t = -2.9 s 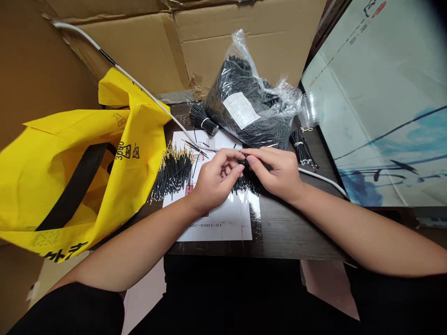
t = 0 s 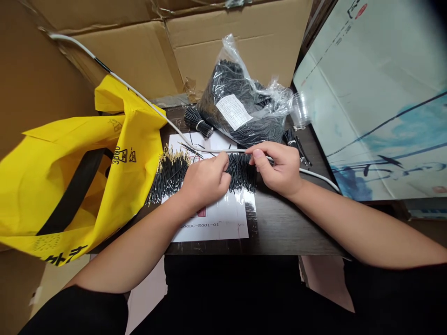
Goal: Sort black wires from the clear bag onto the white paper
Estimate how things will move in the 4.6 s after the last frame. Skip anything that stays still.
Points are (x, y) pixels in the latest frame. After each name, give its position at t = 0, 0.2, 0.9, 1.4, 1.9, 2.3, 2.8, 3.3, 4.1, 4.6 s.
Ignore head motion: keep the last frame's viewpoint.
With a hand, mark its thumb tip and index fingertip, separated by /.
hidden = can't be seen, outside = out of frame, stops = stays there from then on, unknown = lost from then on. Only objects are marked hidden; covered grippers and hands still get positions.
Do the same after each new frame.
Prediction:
short black wire with gold tip: hidden hidden hidden (209, 145) (229, 148) (241, 159) (233, 157) (230, 157) (233, 156) (235, 159)
left hand: (222, 173)/(224, 171) (227, 179)/(229, 181) (241, 208)/(243, 210) (213, 154)/(213, 145) (221, 152)/(228, 147) (232, 165)/(244, 157) (226, 159)/(232, 157) (223, 160)/(227, 164) (229, 161)/(232, 164) (235, 164)/(236, 167)
right hand: (254, 153)/(246, 155) (251, 146)/(243, 148) (183, 157)/(187, 161) (223, 143)/(222, 146) (273, 79)/(273, 81) (260, 106)/(268, 96) (269, 106)/(271, 97) unknown

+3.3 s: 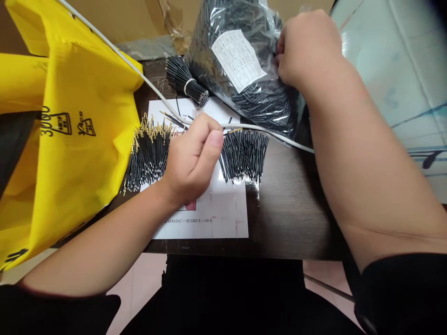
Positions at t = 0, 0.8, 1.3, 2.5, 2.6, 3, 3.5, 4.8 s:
short black wire with gold tip: (229, 131) (233, 131) (237, 136) (241, 147) (242, 145) (239, 138) (237, 138) hidden
left hand: (218, 136)/(225, 143) (228, 139)/(232, 144) (236, 143)/(237, 148) (241, 152)/(241, 152) (241, 151)/(240, 153) (235, 142)/(234, 150) (232, 142)/(232, 147) (216, 154)/(206, 168)

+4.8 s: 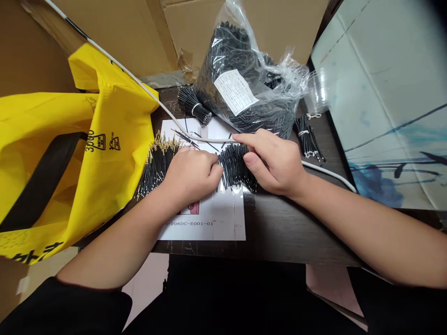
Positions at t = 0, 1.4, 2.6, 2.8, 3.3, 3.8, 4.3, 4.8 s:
short black wire with gold tip: hidden hidden (227, 142) (228, 142) (228, 144) (230, 147) (235, 150) (239, 155)
left hand: (218, 165)/(209, 177) (236, 217)/(226, 220) (225, 150)/(232, 138) (224, 150)/(233, 139) (221, 150)/(229, 148) (227, 151)/(229, 155) (231, 153)/(232, 155) (236, 159)/(238, 161)
right hand: (245, 156)/(233, 139) (173, 144)/(177, 149) (272, 74)/(274, 73) (268, 88)/(271, 83) (274, 84)/(274, 79) (247, 31)/(253, 39) (247, 152)/(242, 149) (243, 159)/(241, 157)

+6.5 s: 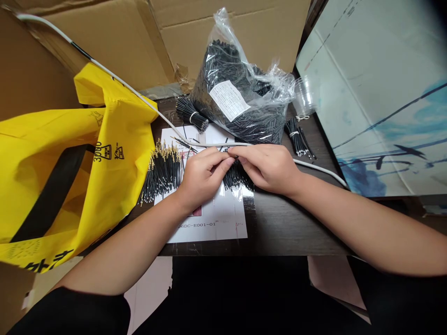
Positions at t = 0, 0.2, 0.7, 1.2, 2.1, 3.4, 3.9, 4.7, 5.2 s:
short black wire with gold tip: hidden hidden hidden hidden hidden hidden hidden (182, 140) (202, 146)
left hand: (232, 160)/(234, 163) (232, 160)/(234, 164) (233, 160)/(235, 166) (230, 159)/(236, 159) (220, 162)/(225, 141) (244, 211)/(238, 215) (243, 211)/(238, 214) (222, 178)/(229, 181) (208, 151)/(219, 153)
right hand: (243, 161)/(229, 152) (242, 161)/(229, 153) (240, 161)/(229, 152) (240, 158)/(235, 149) (245, 157)/(233, 147) (184, 153)/(181, 156) (178, 157)/(181, 160) (183, 132)/(190, 134) (195, 148)/(174, 127)

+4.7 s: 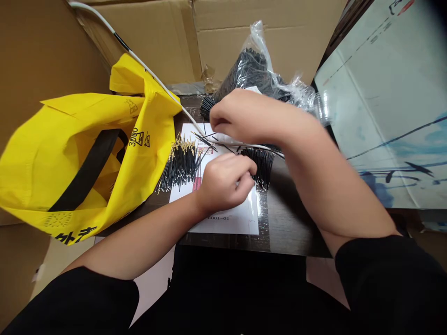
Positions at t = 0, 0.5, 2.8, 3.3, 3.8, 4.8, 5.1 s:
short black wire with gold tip: (209, 135) (232, 142) (261, 163) (258, 157) stops
left hand: (245, 173)/(252, 177) (239, 146)/(245, 151) (258, 167)/(250, 174) (255, 160)/(253, 162) (254, 158)/(254, 157) (256, 161)/(257, 161) (256, 161)/(257, 161)
right hand: (211, 127)/(217, 130) (227, 142)/(209, 121) unknown

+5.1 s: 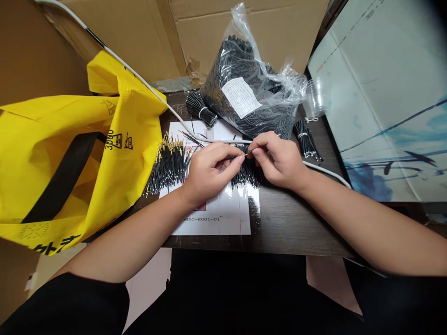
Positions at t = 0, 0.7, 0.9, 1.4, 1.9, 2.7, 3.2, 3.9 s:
short black wire with gold tip: (245, 155) (243, 154) (243, 153) (239, 148) (236, 149) (235, 146) (234, 146) (232, 138)
left hand: (242, 159)/(244, 159) (241, 157)/(239, 157) (242, 156)/(238, 160) (240, 151)/(235, 156) (240, 150)/(233, 156) (239, 148)/(232, 159) (238, 146)/(232, 160) (226, 148)/(224, 150)
right hand: (254, 152)/(252, 153) (247, 155)/(247, 155) (249, 153)/(245, 150) (249, 154)/(238, 140) (250, 155)/(237, 138) (251, 155)/(238, 138) (250, 156)/(235, 137) (269, 140)/(257, 128)

